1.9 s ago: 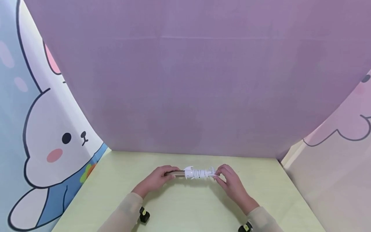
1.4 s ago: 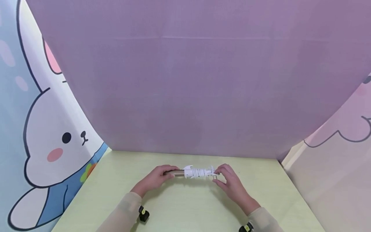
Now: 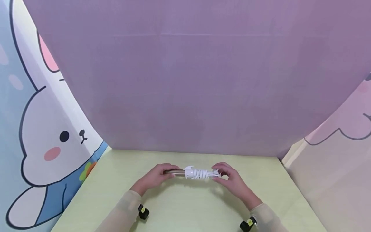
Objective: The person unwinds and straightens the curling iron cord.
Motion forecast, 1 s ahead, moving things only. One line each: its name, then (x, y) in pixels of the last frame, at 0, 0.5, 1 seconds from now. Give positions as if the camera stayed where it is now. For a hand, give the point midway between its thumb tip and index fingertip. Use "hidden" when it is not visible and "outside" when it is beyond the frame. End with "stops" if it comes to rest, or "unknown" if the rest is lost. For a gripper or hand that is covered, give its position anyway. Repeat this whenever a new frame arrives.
right hand: (211, 174) (214, 176) (215, 184)

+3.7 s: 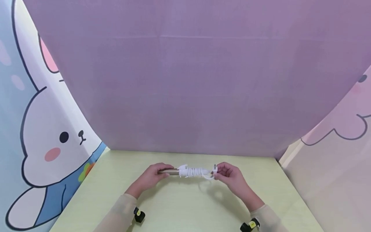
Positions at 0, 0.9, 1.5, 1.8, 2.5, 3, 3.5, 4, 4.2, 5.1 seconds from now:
right hand: (214, 173) (223, 162) (219, 175) (217, 178) (221, 177) (219, 175) (219, 171) (215, 176) (212, 180) (221, 166)

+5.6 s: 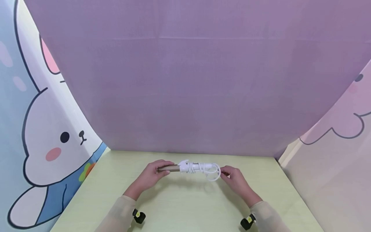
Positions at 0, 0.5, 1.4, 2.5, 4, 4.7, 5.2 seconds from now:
right hand: (217, 174) (213, 183) (205, 180) (215, 167) (206, 187) (210, 176) (216, 164)

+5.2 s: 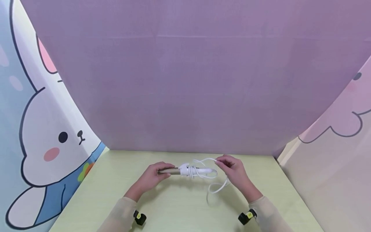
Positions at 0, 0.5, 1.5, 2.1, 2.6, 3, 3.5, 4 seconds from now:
right hand: (215, 163) (219, 161) (217, 174) (217, 179) (216, 176) (217, 170) (215, 173) (209, 180)

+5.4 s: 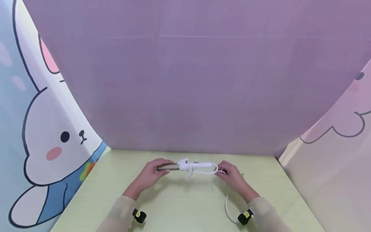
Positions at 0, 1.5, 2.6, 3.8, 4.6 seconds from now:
right hand: (214, 173) (218, 163) (229, 153) (220, 174) (204, 177)

